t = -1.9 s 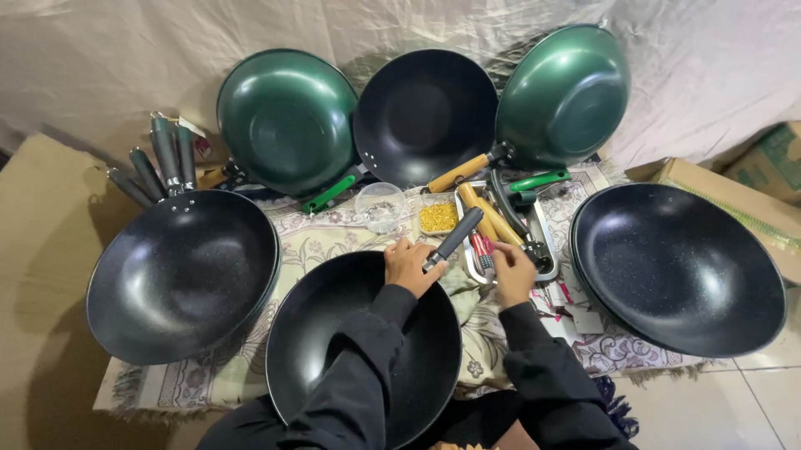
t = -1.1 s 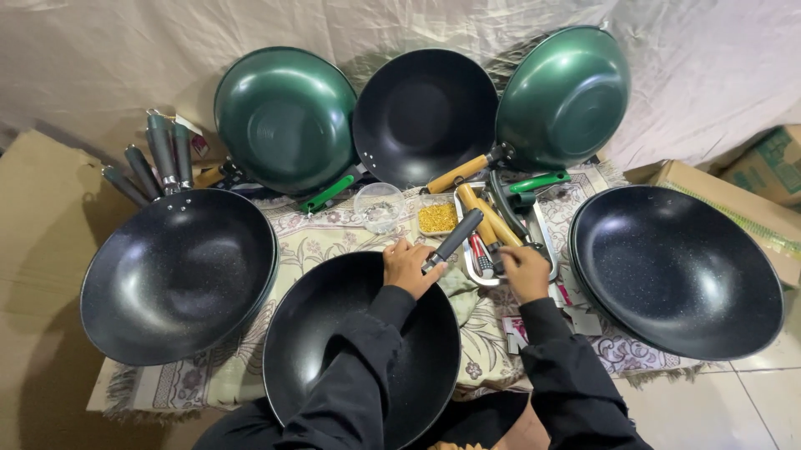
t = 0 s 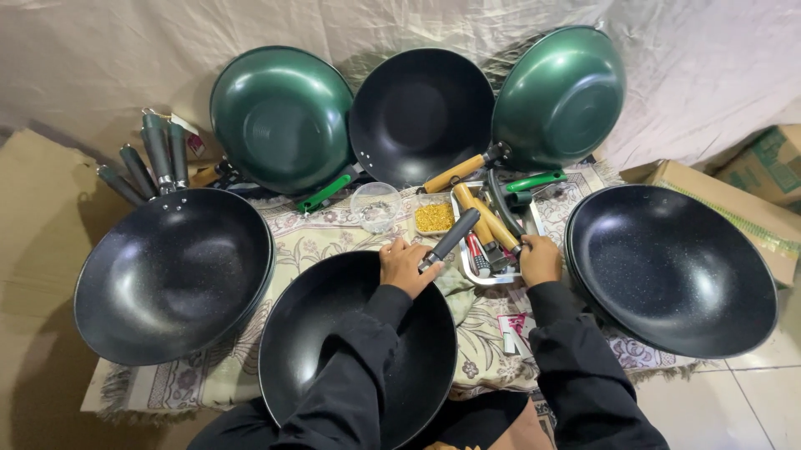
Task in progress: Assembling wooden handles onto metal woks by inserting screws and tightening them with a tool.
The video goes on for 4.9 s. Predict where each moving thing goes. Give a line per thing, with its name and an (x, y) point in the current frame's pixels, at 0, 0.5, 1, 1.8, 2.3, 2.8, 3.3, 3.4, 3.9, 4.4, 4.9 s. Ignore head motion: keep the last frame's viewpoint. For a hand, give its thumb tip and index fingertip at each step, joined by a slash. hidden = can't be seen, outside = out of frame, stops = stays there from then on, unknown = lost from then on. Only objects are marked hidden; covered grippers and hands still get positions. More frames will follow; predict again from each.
long metal screw with ring end: hidden hidden hidden (522, 229) (522, 236) (522, 234) (519, 233) (518, 231) (509, 245) (512, 239) (523, 241)
left hand: (441, 264)/(431, 253) (440, 264)/(429, 252) (440, 263)/(429, 251) (439, 263)/(429, 251) (439, 262)/(429, 250) (439, 262)/(426, 253) (442, 251)/(427, 253) (442, 251)/(427, 253) (440, 252)/(428, 234) (469, 278)/(468, 260) (474, 260)/(484, 241)
right hand: (526, 245)/(523, 237) (524, 220)/(524, 211) (520, 212)/(519, 195) (517, 224)/(516, 201) (509, 268)/(491, 248) (495, 249)/(518, 236) (503, 249)/(536, 230) (503, 250)/(539, 233) (486, 254)/(497, 246) stops

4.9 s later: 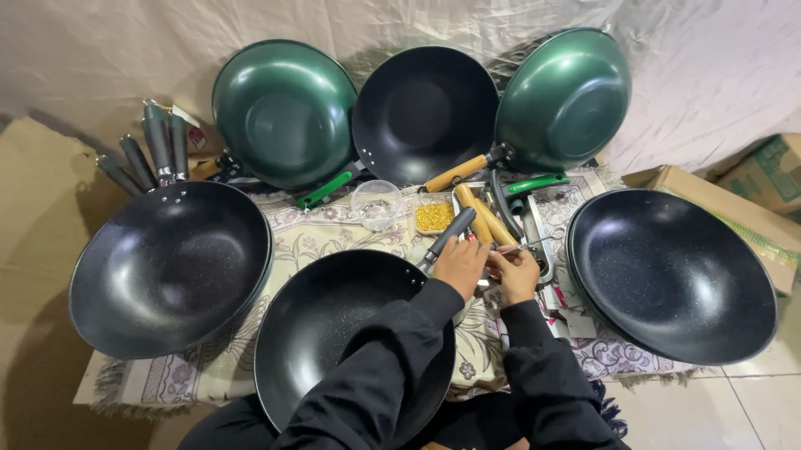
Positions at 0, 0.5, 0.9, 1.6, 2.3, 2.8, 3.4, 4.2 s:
long metal screw with ring end: (526, 244) (533, 248) (535, 248) (544, 255) (481, 236) (462, 256) (438, 254) (477, 253)
dark green handle end cap: hidden hidden hidden (481, 245) (445, 282) (434, 288) (425, 265) (497, 240)
left hand: (476, 262)/(487, 243) (474, 247)/(478, 247) (470, 264)/(481, 240) (489, 254)/(481, 234) (464, 288)/(460, 263) (444, 296)/(440, 270) (438, 275)/(432, 250) (443, 254)/(431, 223)
right hand: (490, 251)/(499, 249) (493, 248)/(502, 248) (495, 245)/(503, 246) (497, 244)/(509, 247) (446, 273)/(452, 258) (491, 241)/(484, 209) (438, 251)/(436, 226) (494, 242)/(527, 222)

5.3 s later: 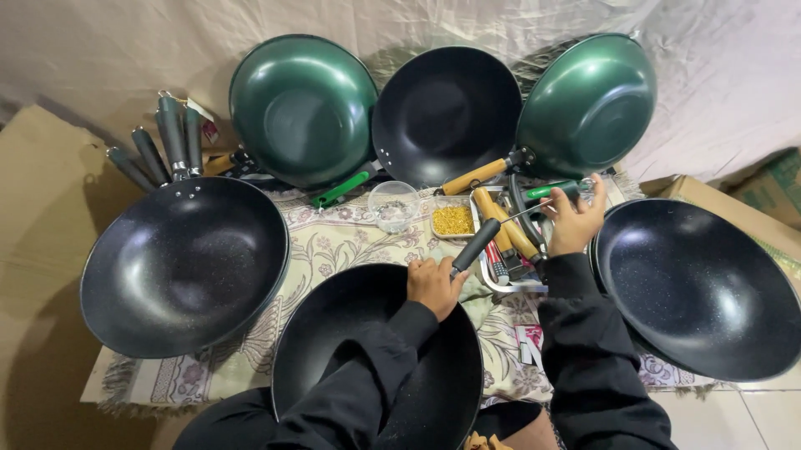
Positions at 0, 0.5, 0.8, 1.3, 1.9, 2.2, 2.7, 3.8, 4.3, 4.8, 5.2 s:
long metal screw with ring end: (541, 205) (524, 206) (515, 198) (510, 202) stops
dark green handle end cap: (567, 191) (546, 192) (511, 199) (503, 213) (499, 215) stops
right hand: (555, 188)/(596, 174) (532, 188)/(556, 177) (500, 200)/(519, 182) (497, 216)/(515, 193) (514, 206)/(515, 190) (505, 199)/(515, 189) (522, 192)/(512, 189) (519, 193)/(508, 194) (514, 191)/(505, 190) (511, 194)/(504, 194) (518, 195)/(505, 195)

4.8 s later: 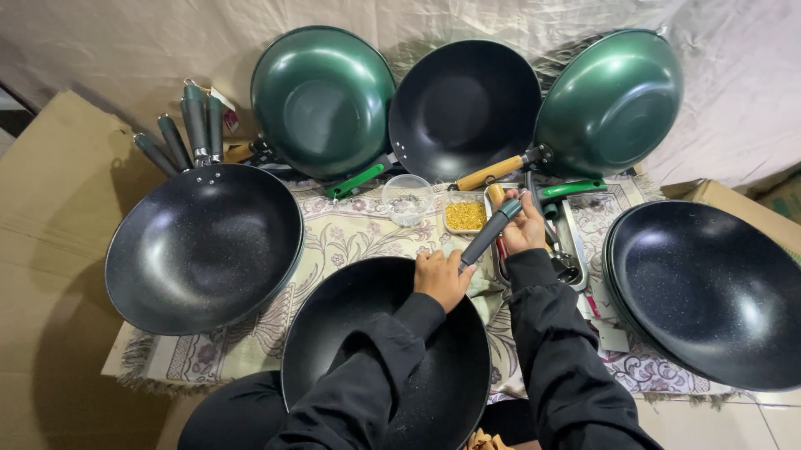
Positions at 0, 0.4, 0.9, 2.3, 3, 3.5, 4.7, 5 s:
right hand: (527, 192)/(519, 192) (534, 192)/(521, 192) (533, 193)/(521, 189) (532, 195)/(518, 193) (535, 192)/(517, 195) (516, 191)/(519, 184) (532, 203)/(518, 199) (513, 202)/(517, 197)

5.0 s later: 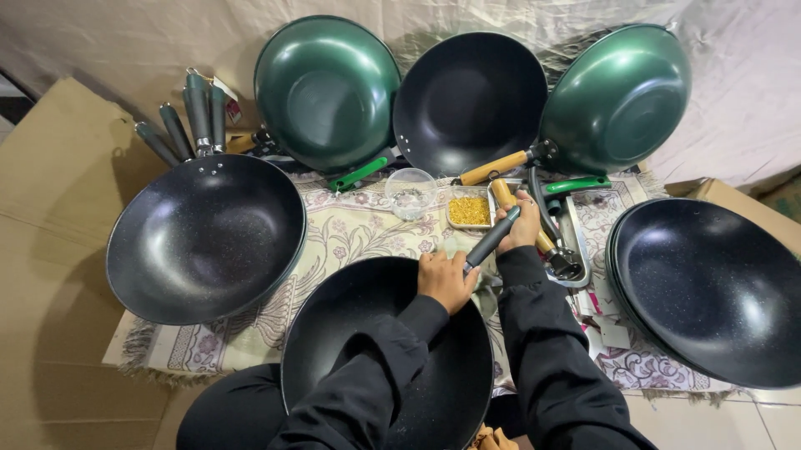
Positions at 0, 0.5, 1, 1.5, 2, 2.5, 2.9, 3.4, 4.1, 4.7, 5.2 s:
left hand: (480, 269)/(463, 263) (479, 271)/(463, 262) (480, 271)/(463, 263) (480, 271)/(463, 262) (480, 271)/(463, 262) (479, 271)/(463, 264) (479, 272)/(463, 264) (480, 272)/(463, 263) (480, 270)/(462, 263) (480, 263)/(462, 265) (478, 262)/(471, 245)
right hand: (517, 198)/(521, 193) (536, 199)/(520, 199) (536, 196)/(521, 197) (530, 195)/(515, 203) (531, 198)/(517, 198) (537, 201)/(515, 201) (527, 196)/(518, 194) (543, 201)/(524, 191) (521, 196)/(519, 191) (536, 199)/(520, 183) (537, 201)/(519, 186)

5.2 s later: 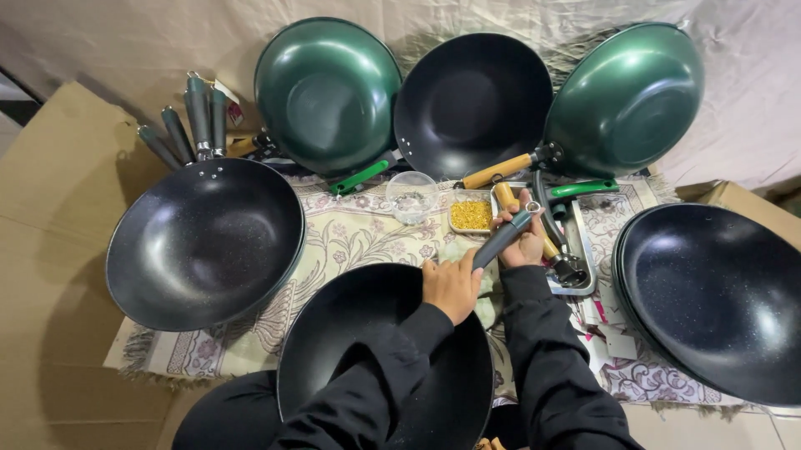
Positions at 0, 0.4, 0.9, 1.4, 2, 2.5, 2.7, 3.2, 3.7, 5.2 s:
right hand: (541, 206)/(524, 190) (530, 206)/(529, 191) (544, 206)/(526, 198) (534, 205)/(522, 204) (539, 205)/(524, 209) (535, 204)/(529, 195) (538, 204)/(529, 193) (538, 206)/(526, 196) (540, 205)/(530, 195) (537, 203)/(527, 201)

